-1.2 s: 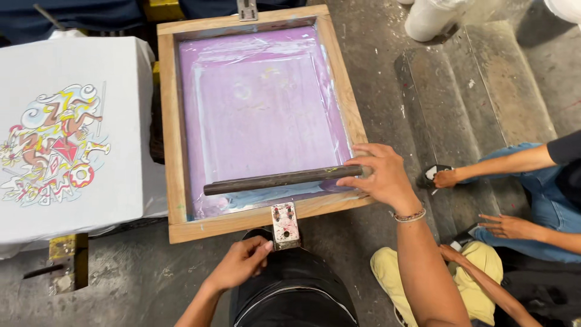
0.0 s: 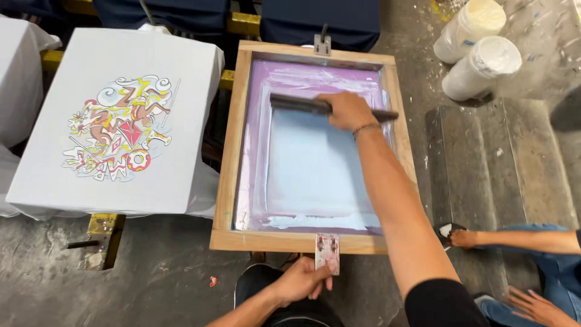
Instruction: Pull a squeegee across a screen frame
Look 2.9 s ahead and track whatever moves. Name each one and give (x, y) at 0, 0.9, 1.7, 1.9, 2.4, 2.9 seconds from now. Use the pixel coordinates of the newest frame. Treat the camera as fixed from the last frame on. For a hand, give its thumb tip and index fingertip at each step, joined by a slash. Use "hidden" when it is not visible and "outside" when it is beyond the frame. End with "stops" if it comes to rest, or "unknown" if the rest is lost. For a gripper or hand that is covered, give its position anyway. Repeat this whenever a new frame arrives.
dark wooden squeegee: (334, 108) (343, 149) (337, 237) (331, 237) (332, 243) (332, 243)
left hand: (336, 266)/(330, 290) (335, 266)/(333, 289) (327, 260)/(326, 279) (312, 277)/(311, 290) (313, 326)/outside outside
right hand: (333, 112)/(313, 100) (342, 155)/(318, 141) (332, 243)/(315, 228) (330, 251)/(314, 227) (338, 326)/(345, 318) outside

